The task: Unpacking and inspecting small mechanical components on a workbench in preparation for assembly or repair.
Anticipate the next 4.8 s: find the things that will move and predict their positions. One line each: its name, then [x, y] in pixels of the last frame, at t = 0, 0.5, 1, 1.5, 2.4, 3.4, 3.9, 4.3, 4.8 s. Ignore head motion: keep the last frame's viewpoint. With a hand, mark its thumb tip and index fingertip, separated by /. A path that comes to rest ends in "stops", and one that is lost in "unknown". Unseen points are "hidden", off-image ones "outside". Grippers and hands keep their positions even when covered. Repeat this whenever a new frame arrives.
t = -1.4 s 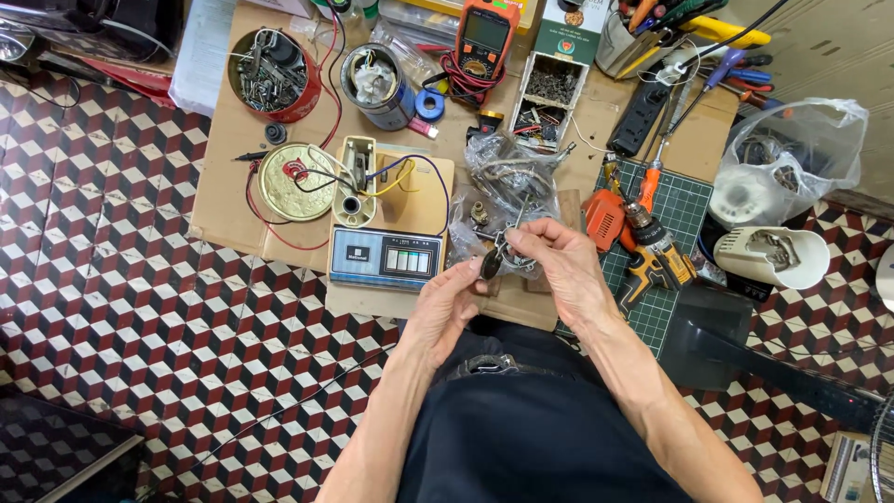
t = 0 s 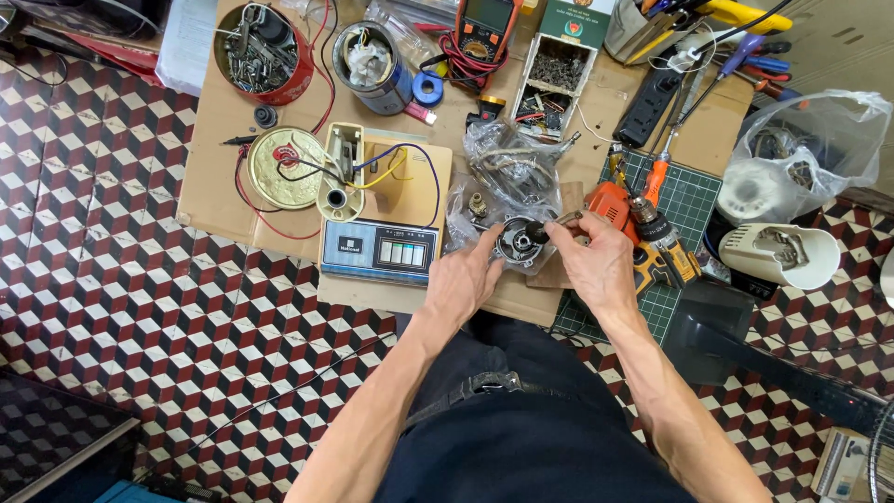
round silver metal housing with black stem: [521, 240] [517, 218] [525, 214] stops
brown gearbox with brass-colored gear: hidden [483, 240] [483, 240] [487, 235] [530, 225] [521, 245] [525, 238] [517, 238] [516, 237]
left hand: [498, 254]/[496, 225] [464, 260]/[451, 282] [467, 282]/[450, 229] [472, 281]/[447, 231] [452, 278]/[412, 230] [464, 291]/[429, 243] stops
right hand: [551, 227]/[561, 231] [509, 209]/[510, 221] [503, 238]/[506, 224] [475, 268]/[469, 237] [534, 212]/[533, 230] [553, 227]/[522, 245] [555, 222]/[505, 242] [550, 220]/[502, 242] [546, 221]/[494, 236]

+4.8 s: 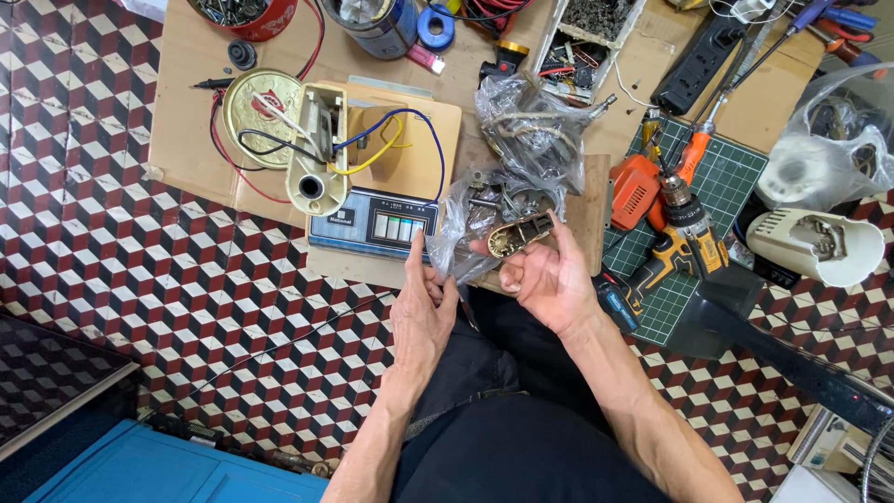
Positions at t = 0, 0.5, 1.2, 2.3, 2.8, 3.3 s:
brown gearbox with brass-colored gear: [520, 235] [485, 253] [502, 256] [470, 238] stops
left hand: [450, 282]/[412, 232] [453, 273]/[423, 230] [437, 227]/[437, 232] [430, 206]/[429, 202] stops
right hand: [557, 213]/[494, 226] [491, 237]/[486, 257] [503, 240]/[501, 262] [468, 196]/[480, 191] [484, 201]/[491, 186] [483, 204]/[493, 194]

